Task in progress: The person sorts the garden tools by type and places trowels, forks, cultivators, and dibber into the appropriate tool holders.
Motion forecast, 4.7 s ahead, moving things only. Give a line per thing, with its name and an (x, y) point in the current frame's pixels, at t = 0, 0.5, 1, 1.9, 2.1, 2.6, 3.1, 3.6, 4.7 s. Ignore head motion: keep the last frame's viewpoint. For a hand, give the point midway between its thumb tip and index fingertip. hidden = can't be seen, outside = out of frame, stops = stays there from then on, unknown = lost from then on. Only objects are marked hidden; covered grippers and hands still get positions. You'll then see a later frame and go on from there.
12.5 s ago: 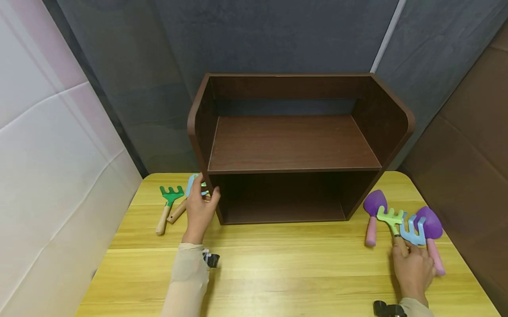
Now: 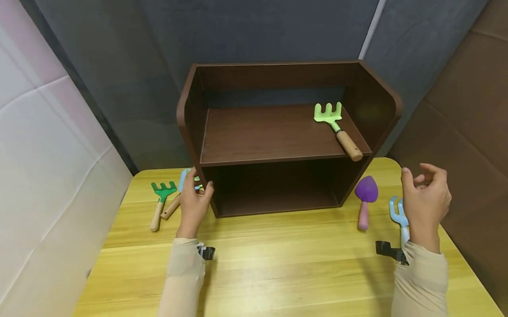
right hand: (401, 166) (408, 184) (408, 203) (405, 221) (405, 224) (401, 231) (399, 235) (397, 238) (393, 241)

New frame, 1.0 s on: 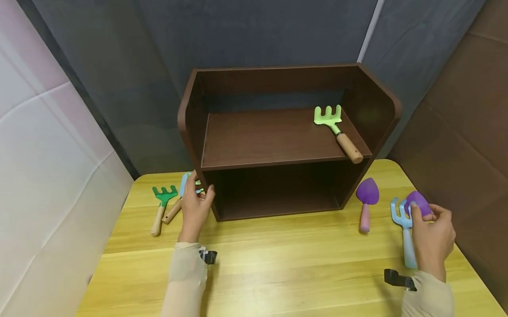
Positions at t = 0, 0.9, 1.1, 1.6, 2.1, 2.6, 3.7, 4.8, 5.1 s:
right hand: (410, 204) (407, 222) (406, 226) (403, 233) (401, 237) (399, 240) (395, 244) (397, 244) (400, 244)

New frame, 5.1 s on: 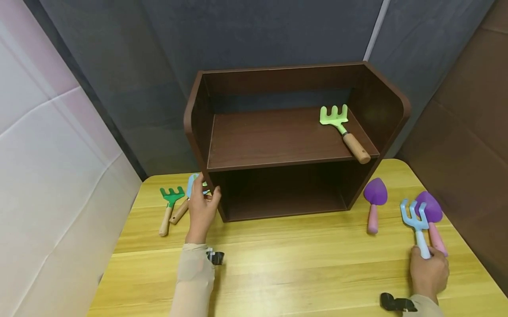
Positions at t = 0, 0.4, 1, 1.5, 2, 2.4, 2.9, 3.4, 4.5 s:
light blue plastic garden fork: (419, 233) (420, 234) (419, 231) (419, 230) (425, 225) (432, 213) (440, 201) (448, 183) (454, 145)
right hand: (410, 246) (412, 245) (414, 243) (414, 242) (420, 236) (425, 224) (434, 211) (444, 194) (450, 157)

